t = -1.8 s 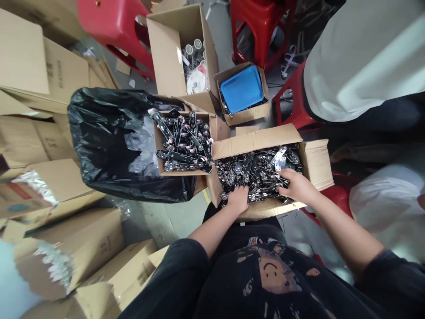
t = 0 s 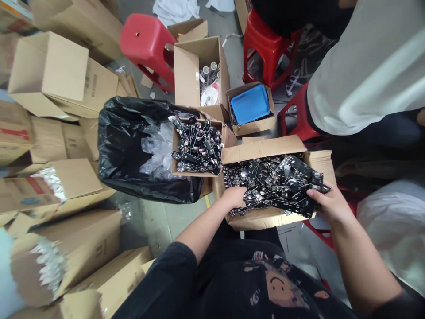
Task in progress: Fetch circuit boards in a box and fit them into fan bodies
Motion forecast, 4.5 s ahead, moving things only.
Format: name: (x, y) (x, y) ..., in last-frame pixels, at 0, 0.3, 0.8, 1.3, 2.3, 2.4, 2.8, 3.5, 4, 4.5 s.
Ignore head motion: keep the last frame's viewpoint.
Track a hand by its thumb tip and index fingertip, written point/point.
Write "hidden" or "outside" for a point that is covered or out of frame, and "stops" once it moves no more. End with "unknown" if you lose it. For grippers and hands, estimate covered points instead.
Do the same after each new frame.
bunch of black circuit boards: (279, 188) (282, 187) (229, 173) (194, 142) (192, 138) (191, 138) (187, 137) (189, 137) (189, 135) (192, 140)
left hand: (243, 204)/(244, 195) (234, 197)/(238, 190) (205, 178)/(207, 164) (185, 149)/(174, 128) (178, 150)/(177, 132) (177, 148)/(177, 132) (175, 154)/(175, 136) (173, 158)/(173, 135) (184, 156)/(175, 133) (170, 143)/(173, 135)
right hand: (306, 189)/(307, 181) (309, 191)/(308, 181) (243, 167)/(248, 155) (200, 144)/(213, 141) (198, 151)/(212, 138) (196, 152)/(213, 136) (194, 153)/(202, 138) (196, 150)/(206, 138) (191, 144)/(207, 126) (200, 138)/(217, 125)

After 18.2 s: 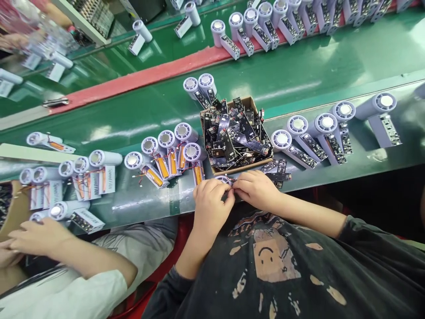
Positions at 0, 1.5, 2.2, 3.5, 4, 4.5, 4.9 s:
lilac fan body with orange battery: (226, 184) (227, 186) (227, 190) (223, 194) (218, 193) stops
black circuit board: hidden (228, 142) (209, 224) (209, 215) (212, 211) stops
left hand: (228, 188)/(230, 191) (239, 151)/(222, 169) (221, 231)/(214, 225) (210, 217)/(219, 212) (216, 218)/(213, 201) (217, 218)/(215, 199) unknown
right hand: (234, 188)/(234, 187) (233, 188)/(234, 187) (234, 195)/(232, 197) (223, 198)/(224, 201) (218, 200)/(224, 202) stops

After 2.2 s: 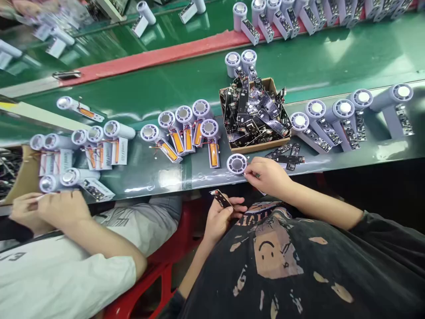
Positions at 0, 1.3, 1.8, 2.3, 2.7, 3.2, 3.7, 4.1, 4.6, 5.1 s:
lilac fan body with orange battery: (242, 168) (239, 175) (232, 174) (229, 172) (228, 172) (234, 175) (240, 171) (239, 171) (236, 170) (231, 171)
black circuit board: (222, 199) (222, 192) (224, 190) (226, 189) (227, 189) (228, 188) (231, 185) stops
left hand: (234, 206)/(226, 202) (225, 191)/(231, 191) (227, 196)/(225, 181) (229, 196)/(228, 179) unknown
right hand: (247, 174)/(245, 177) (237, 176)/(237, 180) (232, 177)/(237, 181) (231, 177)/(236, 183) (231, 179)/(236, 183) (240, 177)/(241, 172) (246, 161)/(247, 162) (242, 173)/(240, 171) (240, 183)/(243, 187) (235, 181)/(233, 182)

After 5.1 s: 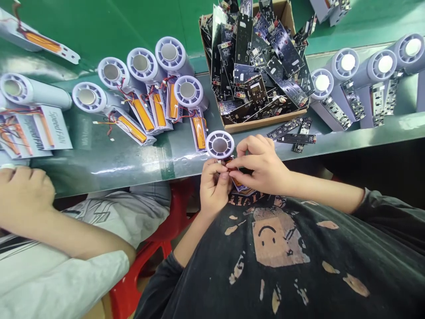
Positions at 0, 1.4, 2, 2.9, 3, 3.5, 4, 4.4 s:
lilac fan body with orange battery: (226, 155) (230, 157) (230, 159) (231, 159) (233, 159) (233, 160) (234, 159) (237, 158)
left hand: (226, 173)/(225, 173) (228, 174)/(225, 168) (229, 176)/(223, 167) (233, 177)/(236, 172) (234, 177)/(237, 174) (232, 172)/(233, 175) (231, 173)/(232, 171) (228, 175)/(224, 167)
right hand: (231, 169)/(229, 170) (237, 164)/(235, 161) (238, 162)/(232, 165) (237, 170)/(237, 175) (237, 172)/(238, 176) (238, 170)/(234, 170) (237, 168)/(235, 171) (234, 167)/(239, 171)

